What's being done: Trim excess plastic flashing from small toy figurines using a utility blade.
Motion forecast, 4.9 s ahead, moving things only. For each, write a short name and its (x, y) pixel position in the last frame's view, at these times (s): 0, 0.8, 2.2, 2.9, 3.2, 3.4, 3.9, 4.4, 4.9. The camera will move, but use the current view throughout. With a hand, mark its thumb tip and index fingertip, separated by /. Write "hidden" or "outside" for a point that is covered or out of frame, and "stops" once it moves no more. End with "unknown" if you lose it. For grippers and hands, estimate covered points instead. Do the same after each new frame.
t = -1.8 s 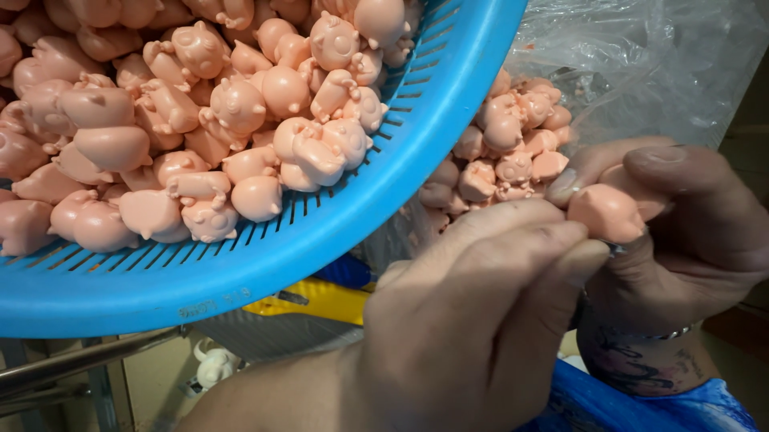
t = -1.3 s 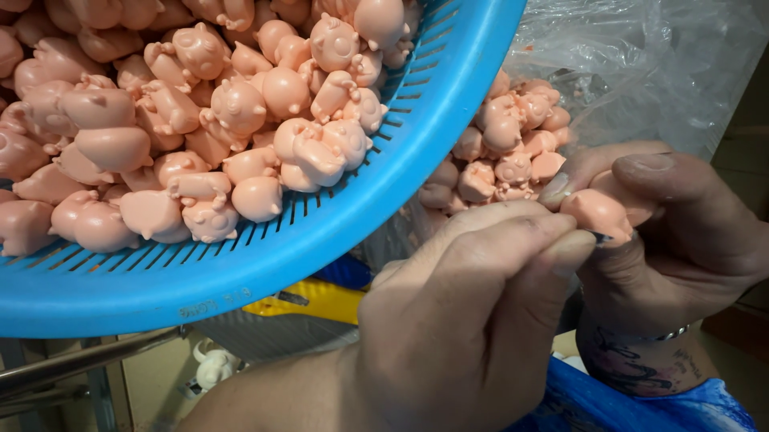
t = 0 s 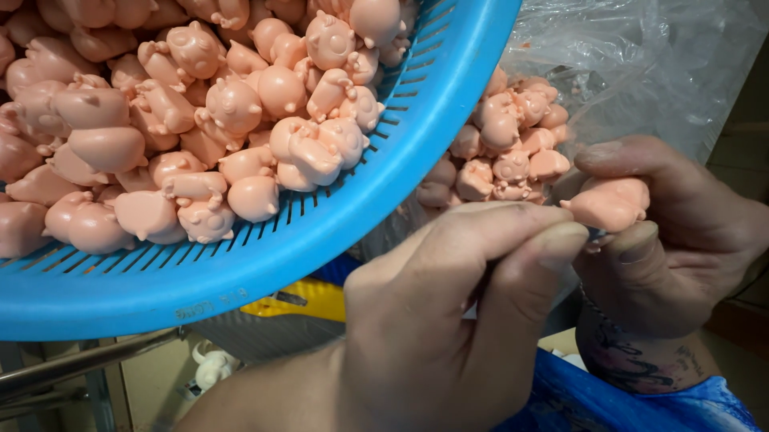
pink plastic toy figurine: (609, 205) (631, 219) (649, 209) (642, 215) (654, 217) (650, 221) (641, 232) (629, 229) (616, 218)
metal utility blade: (594, 233) (597, 231) hidden (677, 258) (680, 260) (679, 258) (673, 264) (655, 253) (642, 237)
left hand: (561, 250)/(551, 218) (581, 247)/(570, 213) (646, 275)/(662, 247) (650, 279)/(666, 252) (654, 278)/(672, 253) (654, 290)/(666, 253) (652, 280)/(660, 255) (639, 282)/(646, 255) (619, 266)/(640, 232)
right hand: (621, 226)/(600, 160) (629, 203)/(668, 166) (667, 231)/(617, 159) (682, 239)/(620, 175) (673, 241)/(616, 166) (655, 240)/(619, 159) (667, 253)/(616, 169) (680, 247)/(604, 175) (681, 243)/(607, 242)

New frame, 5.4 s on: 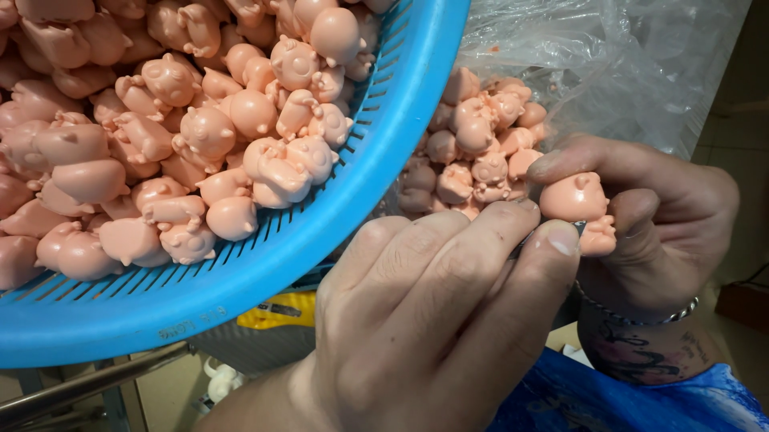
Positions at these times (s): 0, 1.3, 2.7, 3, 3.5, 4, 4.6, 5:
pink plastic toy figurine: (579, 211) (586, 218) (602, 209) (598, 209) (596, 223) (584, 223) (580, 216) (578, 217)
metal utility blade: (577, 227) (557, 245) (608, 252) (604, 251) (601, 255) (585, 251) (581, 240) (578, 241)
left hand: (567, 245)/(572, 217) (552, 271)/(550, 243) (589, 259)/(598, 242) (591, 259)/(595, 242) (586, 270)/(596, 249) (576, 252)/(581, 229) (569, 247)/(573, 224) (569, 263)/(577, 235)
right hand: (616, 219)/(555, 169) (624, 212)/(596, 164) (668, 196)/(588, 155) (665, 188)/(576, 154) (660, 216)/(581, 181) (650, 212)/(567, 180) (644, 202)/(561, 173) (645, 204)/(559, 174)

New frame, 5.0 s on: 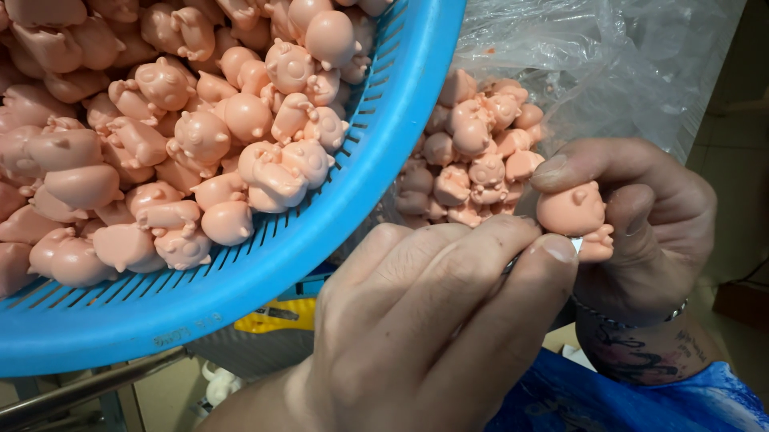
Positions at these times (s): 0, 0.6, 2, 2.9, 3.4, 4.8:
pink plastic toy figurine: (576, 218) (570, 208) (583, 222) (594, 215) (586, 212) (579, 230)
metal utility blade: (574, 244) (570, 228) (501, 322) (491, 319) (470, 307) (542, 242)
left hand: (566, 266)/(573, 237) (557, 236)/(566, 220) (530, 249)/(538, 200) (568, 273)/(532, 201) (548, 257)/(507, 190) (522, 263)/(528, 249)
right hand: (642, 206)/(556, 175) (625, 188)/(546, 166) (640, 194)/(562, 170) (593, 222)/(586, 157) (668, 219)/(581, 135) (607, 252)/(584, 204)

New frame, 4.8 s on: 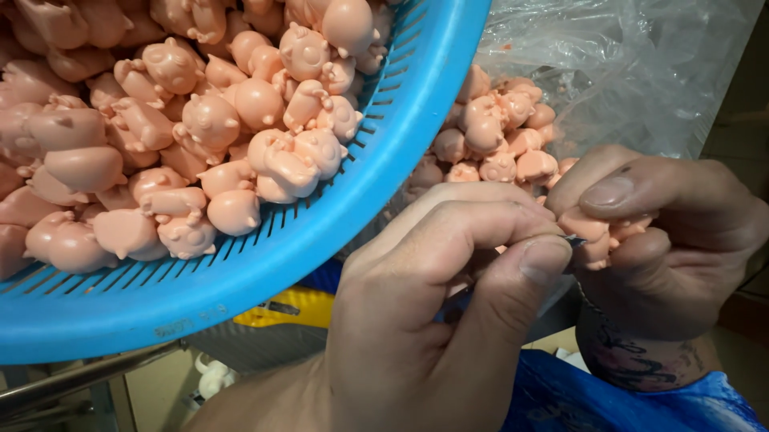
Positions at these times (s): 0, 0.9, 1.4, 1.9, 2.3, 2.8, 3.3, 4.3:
metal utility blade: (573, 241) (569, 245) (578, 257) (567, 244) (566, 239) (570, 244) (565, 235) (573, 247)
left hand: (551, 262)/(556, 248) (545, 257)/(556, 257) (556, 264)/(566, 269) (549, 255)/(561, 257) (545, 255)/(557, 254) (553, 256)/(560, 254) (548, 248)/(553, 235) (562, 259)/(570, 251)
right hand: (632, 254)/(606, 204) (605, 252)/(593, 208) (630, 255)/(597, 202) (618, 254)/(591, 204) (604, 244)/(591, 197) (634, 244)/(598, 188) (613, 237)/(596, 181) (623, 240)/(598, 187)

